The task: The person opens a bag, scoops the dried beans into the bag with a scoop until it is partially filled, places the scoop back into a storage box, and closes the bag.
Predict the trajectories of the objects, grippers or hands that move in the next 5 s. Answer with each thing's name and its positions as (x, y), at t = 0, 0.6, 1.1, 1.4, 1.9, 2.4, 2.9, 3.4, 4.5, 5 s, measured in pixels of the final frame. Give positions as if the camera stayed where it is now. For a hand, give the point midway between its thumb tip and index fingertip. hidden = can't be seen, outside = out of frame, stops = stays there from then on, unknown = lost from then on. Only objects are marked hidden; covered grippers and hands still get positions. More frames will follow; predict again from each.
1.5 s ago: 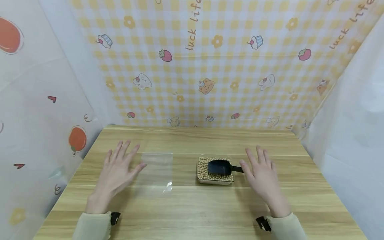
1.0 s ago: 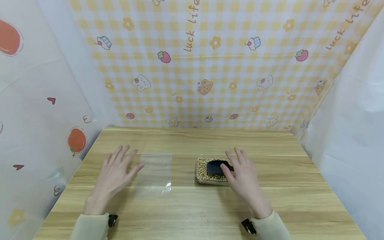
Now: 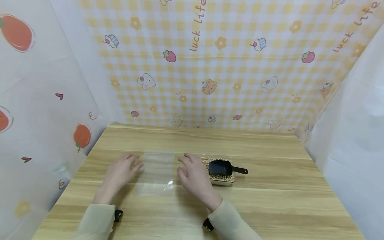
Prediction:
clear plastic zip bag: (157, 173) (157, 173) (157, 173) (156, 173) (157, 173) (156, 173) (153, 174) (152, 172) (157, 162) (161, 161)
left hand: (137, 161) (141, 157) (142, 156) (142, 155) (143, 155) (144, 155) (142, 153) (143, 152) (142, 144) (143, 144)
right hand: (175, 164) (167, 160) (172, 153) (171, 152) (170, 155) (168, 157) (164, 155) (164, 154) (168, 149) (173, 152)

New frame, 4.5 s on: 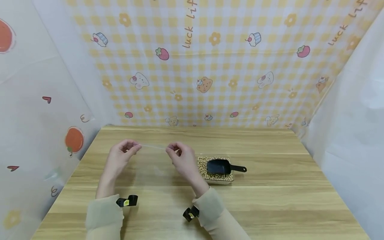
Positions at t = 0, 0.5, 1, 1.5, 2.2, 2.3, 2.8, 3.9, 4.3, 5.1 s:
clear plastic zip bag: (152, 165) (156, 163) (162, 162) (162, 159) (171, 158) (171, 158) (170, 153) (179, 161) (181, 162) (187, 155)
left hand: (136, 146) (137, 147) (144, 145) (144, 145) (164, 149) (165, 150) (168, 153) (182, 171) (182, 173) (178, 163)
right hand: (164, 150) (169, 153) (176, 152) (175, 153) (173, 156) (173, 157) (172, 158) (175, 165) (180, 166) (181, 160)

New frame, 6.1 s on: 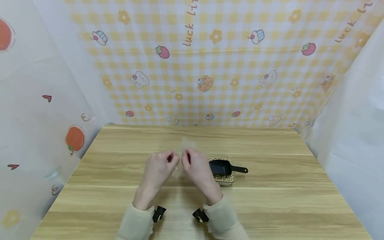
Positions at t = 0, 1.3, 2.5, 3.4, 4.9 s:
left hand: (171, 161) (183, 156) (165, 157) (158, 159) (173, 154)
right hand: (182, 158) (186, 159) (189, 155) (195, 156) (187, 151)

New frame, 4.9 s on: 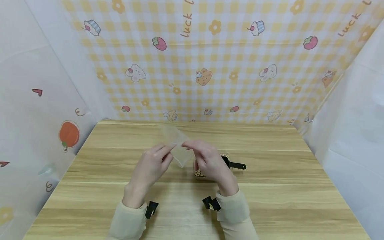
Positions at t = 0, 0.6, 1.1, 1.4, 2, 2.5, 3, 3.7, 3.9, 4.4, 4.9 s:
clear plastic zip bag: (179, 149) (177, 152) (179, 154) (179, 157) (178, 157) (175, 157) (174, 162) (178, 165) (180, 166) (175, 163) (174, 158)
left hand: (170, 151) (169, 154) (171, 156) (165, 155) (164, 155) (163, 155) (167, 155) (170, 162) (171, 162) (165, 158) (162, 154)
right hand: (185, 148) (174, 152) (177, 152) (185, 148) (185, 151) (181, 152) (180, 160) (182, 160) (180, 156) (179, 153) (179, 151)

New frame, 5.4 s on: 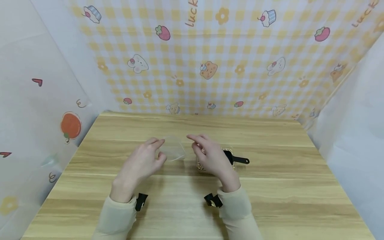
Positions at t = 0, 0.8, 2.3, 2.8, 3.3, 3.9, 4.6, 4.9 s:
right hand: (187, 142) (236, 156) (238, 161) (246, 159) (247, 158) (236, 160) (234, 160) (237, 158)

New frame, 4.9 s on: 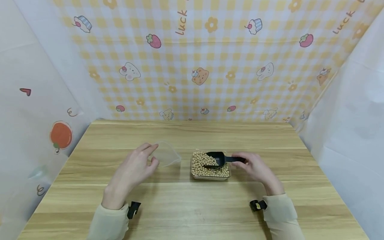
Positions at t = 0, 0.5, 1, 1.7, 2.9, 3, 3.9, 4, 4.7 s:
clear plastic zip bag: (166, 154) (166, 154) (167, 156) (169, 157) (168, 161) stops
black plastic scoop: (219, 159) (221, 156) (221, 155) (197, 151) (182, 150) (182, 150) (182, 146) (185, 144) (228, 154)
right hand: (230, 162) (234, 160) (235, 158) (213, 153) (196, 150) (195, 150) (197, 146) (200, 145) (243, 158)

